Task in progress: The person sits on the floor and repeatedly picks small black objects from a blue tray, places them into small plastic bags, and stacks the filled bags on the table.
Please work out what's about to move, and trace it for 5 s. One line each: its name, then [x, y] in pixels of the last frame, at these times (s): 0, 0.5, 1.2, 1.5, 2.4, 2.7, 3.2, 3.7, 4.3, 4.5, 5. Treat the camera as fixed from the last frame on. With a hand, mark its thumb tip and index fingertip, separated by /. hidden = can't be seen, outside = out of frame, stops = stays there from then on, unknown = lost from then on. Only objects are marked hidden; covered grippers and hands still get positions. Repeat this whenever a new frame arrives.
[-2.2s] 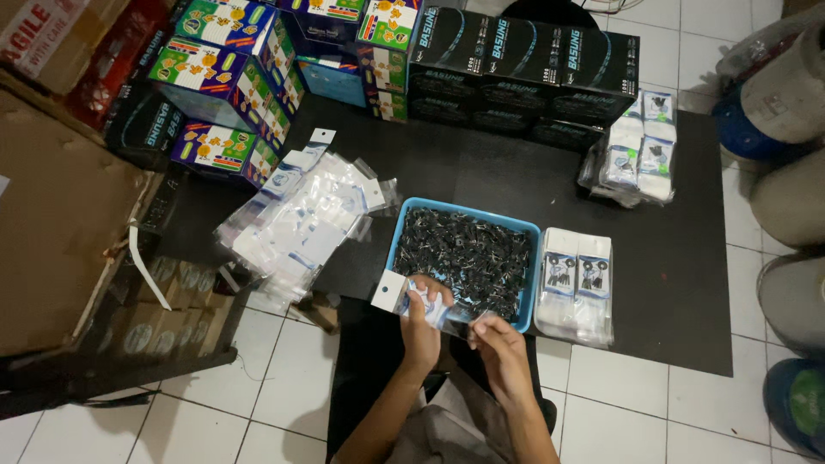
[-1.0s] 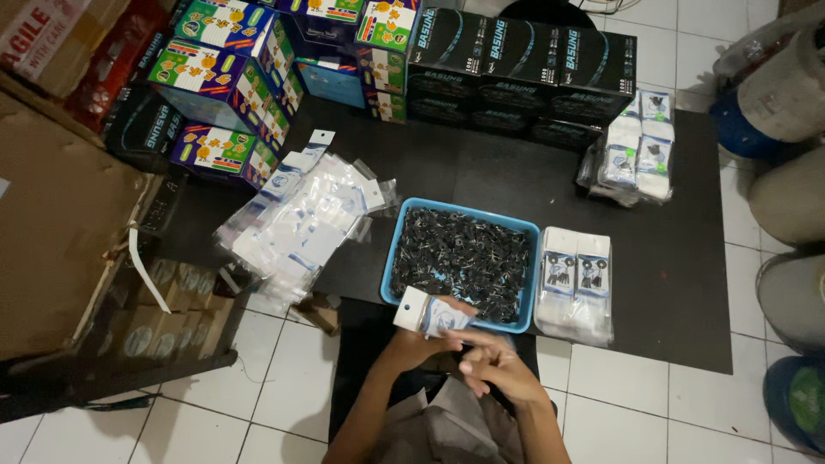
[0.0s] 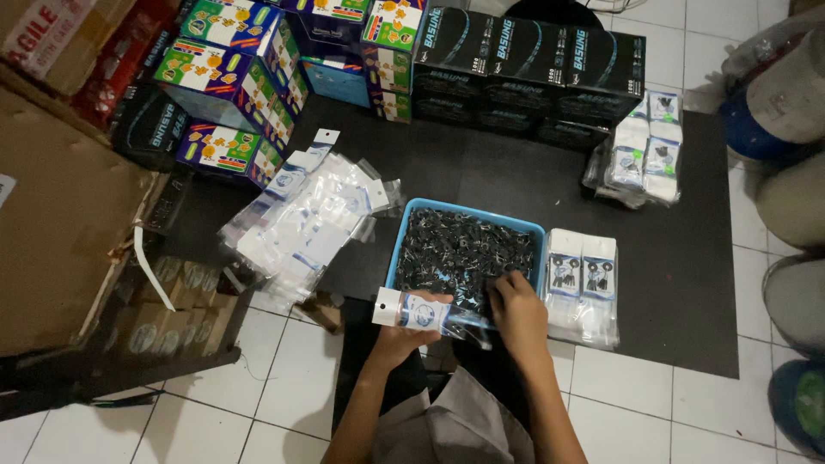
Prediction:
clear plastic bag with blue and white card: [432, 317] [429, 310] [433, 311] [436, 313] [458, 319] [460, 321] [464, 326] [465, 333] [446, 330] stops
small black ring-headed part: [495, 284] [497, 301] [483, 318] [478, 318] [453, 321] [455, 324] [449, 331] [450, 339] [436, 336] stops
left hand: [445, 336]/[435, 300] [437, 329]/[424, 294] [441, 334]/[431, 297] [444, 336]/[434, 299] [464, 342]/[463, 304] [467, 345]/[464, 307] [474, 350]/[471, 310] [472, 357]/[470, 318] [443, 336]/[446, 314] [442, 332]/[444, 308] [442, 329]/[443, 307]
right hand: [490, 292]/[494, 292] [509, 297]/[511, 284] [500, 319]/[501, 315] [503, 323]/[507, 321] [480, 329]/[480, 324] [477, 333]/[508, 326] [464, 333]/[484, 302] [466, 340]/[474, 322] [488, 303]/[489, 295] [481, 292]/[487, 285] [496, 292]/[502, 281]

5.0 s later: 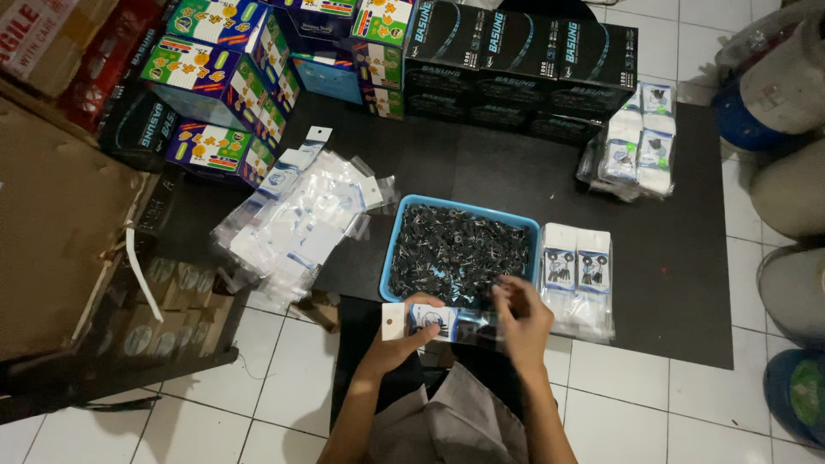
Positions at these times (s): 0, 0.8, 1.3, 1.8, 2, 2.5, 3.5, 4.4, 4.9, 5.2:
clear plastic bag with blue and white card: [441, 324] [435, 316] [440, 318] [449, 320] [452, 321] [454, 320] [456, 320] [452, 318] [456, 321] [460, 323]
small black ring-headed part: [499, 291] [492, 315] [483, 315] [469, 314] [461, 316] [458, 315] [459, 315] [456, 313] stops
left hand: [439, 327]/[440, 305] [429, 324]/[429, 300] [437, 324]/[438, 299] [445, 326]/[447, 303] [447, 320]/[451, 304] [452, 313]/[455, 303] [456, 318]/[459, 303] [452, 314]/[454, 297] [458, 320]/[459, 302] [461, 319]/[464, 305]
right hand: [493, 289]/[499, 278] [503, 318]/[506, 303] [495, 319]/[499, 296] [485, 327]/[493, 321] [479, 328]/[482, 320] [476, 320]/[480, 319] [477, 321]/[473, 312] [477, 335]/[476, 315] [477, 331]/[482, 312] [477, 324]/[481, 318]

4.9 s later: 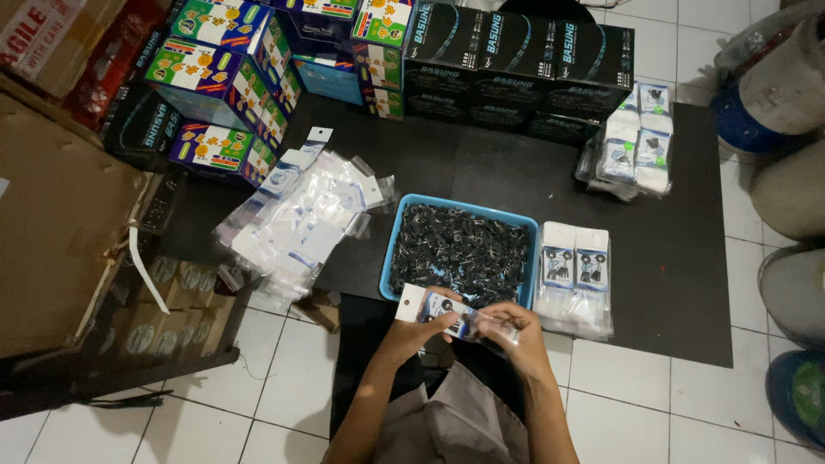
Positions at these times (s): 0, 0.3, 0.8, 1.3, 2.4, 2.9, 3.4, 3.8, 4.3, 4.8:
clear plastic bag with blue and white card: [455, 318] [460, 320] [462, 321] [478, 315] [591, 273] [594, 282] stops
clear plastic bag with blue and white card: hidden hidden hidden hidden hidden hidden hidden [318, 237] [309, 244] [416, 277]
small black ring-headed part: [440, 320] [446, 320] [449, 324] [469, 316] hidden [588, 271] stops
small black ring-headed part: [454, 309] [452, 309] [452, 310] [476, 306] hidden [601, 272] stops
left hand: [458, 318]/[458, 299] [460, 316]/[464, 303] [461, 312]/[471, 304] [473, 301]/[478, 295] [554, 272]/[558, 246] [538, 287]/[541, 263] [337, 266]/[332, 246] [332, 255]/[313, 233] [315, 266]/[314, 255] [402, 285]/[415, 284]
right hand: [477, 328]/[481, 310] [476, 321]/[480, 316] [471, 323]/[475, 318] [534, 322]/[509, 302] [561, 278]/[566, 279] [580, 294]/[580, 286] [421, 312]/[415, 307] [419, 313]/[411, 304] [431, 310]/[424, 303] [435, 316]/[433, 316]

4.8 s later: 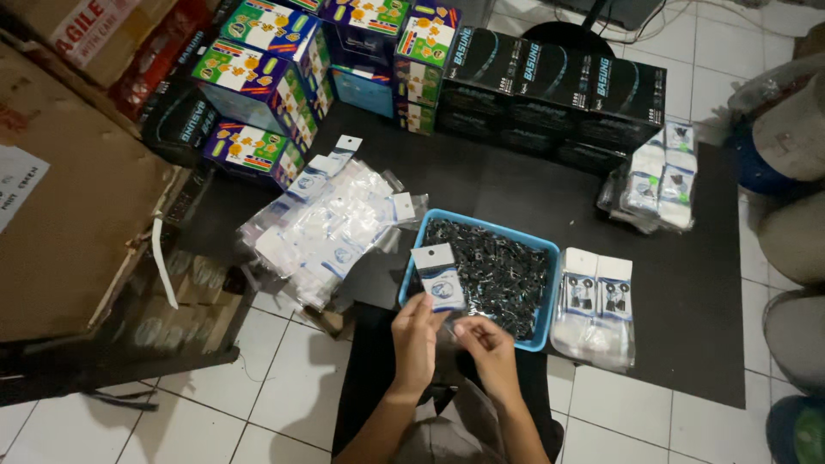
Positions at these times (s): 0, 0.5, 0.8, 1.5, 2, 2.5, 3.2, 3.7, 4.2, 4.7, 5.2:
clear plastic bag with blue and white card: [442, 289] [438, 315] [438, 315] [444, 322] [434, 318] [426, 314] [438, 314] [450, 319] [456, 318] stops
small black ring-headed part: hidden hidden hidden hidden [502, 309] [502, 319] [494, 330] [470, 329] [458, 324] stops
left hand: [428, 296]/[440, 295] [439, 335]/[446, 299] [442, 336]/[445, 299] [454, 345]/[447, 308] [448, 338]/[434, 298] [437, 334]/[424, 297] [445, 336]/[438, 297] [459, 345]/[452, 304] [468, 337]/[465, 305] stops
right hand: [458, 329]/[456, 329] [476, 336]/[476, 350] [488, 335]/[485, 348] [486, 344]/[472, 326] [497, 317]/[500, 308] [506, 317]/[510, 311] [505, 333]/[505, 327] [490, 340]/[489, 336] [482, 338]/[481, 331] [487, 337]/[485, 324] [480, 333]/[480, 329]

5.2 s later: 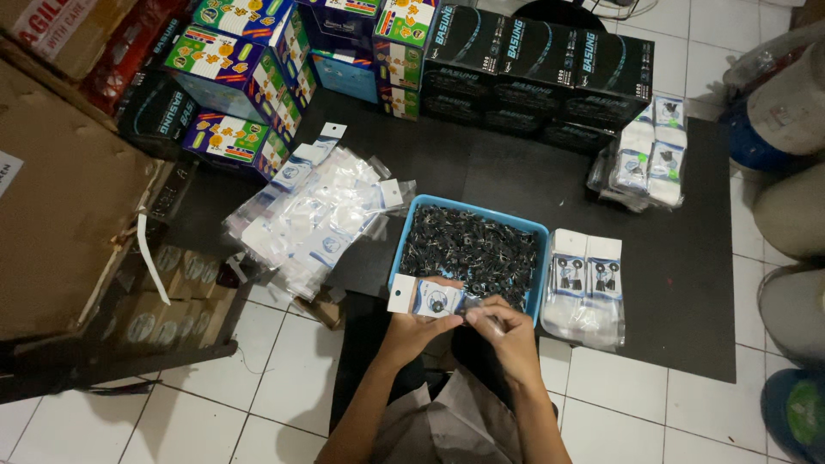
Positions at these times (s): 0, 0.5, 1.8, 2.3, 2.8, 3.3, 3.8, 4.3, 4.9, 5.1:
clear plastic bag with blue and white card: [445, 302] [443, 306] [467, 308] [473, 315] [467, 321] [439, 320] stops
small black ring-headed part: [443, 307] [440, 308] [457, 311] [463, 316] [456, 321] [425, 320] stops
small black ring-headed part: hidden hidden hidden hidden hidden hidden [491, 297] [491, 288] [498, 283] [499, 280]
left hand: [459, 318]/[452, 289] [429, 286]/[457, 294] [460, 308]/[451, 319] [466, 327]/[446, 324] [460, 333]/[447, 326] [436, 340]/[429, 297] stops
right hand: [468, 318]/[468, 314] [458, 321]/[480, 308] [475, 321]/[477, 301] [472, 324]/[479, 308] [471, 333]/[475, 321] [496, 302]/[493, 293] [481, 298]/[484, 298] [488, 286]/[490, 285] [495, 281]/[511, 272] [499, 280]/[515, 270]

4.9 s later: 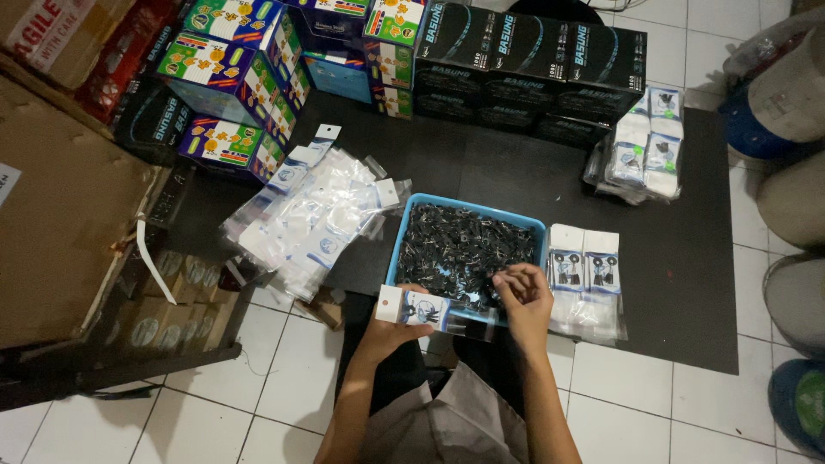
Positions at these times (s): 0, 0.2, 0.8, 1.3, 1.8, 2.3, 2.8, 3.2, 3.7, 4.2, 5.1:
clear plastic bag with blue and white card: [434, 313] [436, 313] [436, 313] [436, 312] [436, 312] [455, 313] [467, 310] [464, 309] [455, 307] [432, 286] [444, 305]
small black ring-headed part: [419, 313] [423, 313] [421, 313] [421, 313] [423, 313] [444, 313] [458, 310] [453, 306] [442, 304] [420, 285] [434, 304]
small black ring-headed part: [496, 278] [497, 276] [496, 280] [492, 276] [489, 278] [477, 286] [470, 287] [471, 286] [474, 295] [489, 286] [466, 300]
left hand: [432, 330]/[424, 292] [434, 332]/[425, 293] [436, 329]/[425, 293] [437, 330]/[425, 292] [436, 329]/[424, 291] [455, 335]/[453, 295] [472, 326]/[474, 288] [463, 325]/[462, 290] [450, 324]/[447, 291] [431, 302]/[421, 267] [441, 326]/[435, 291]
right hand: [494, 277]/[509, 267] [498, 276]/[513, 266] [507, 273]/[505, 272] [499, 277]/[506, 262] [481, 282]/[497, 265] [476, 283]/[487, 272] [471, 295]/[475, 284] [476, 287]/[481, 276] [475, 292]/[481, 282] [489, 287]/[497, 279] [467, 299]/[468, 293]

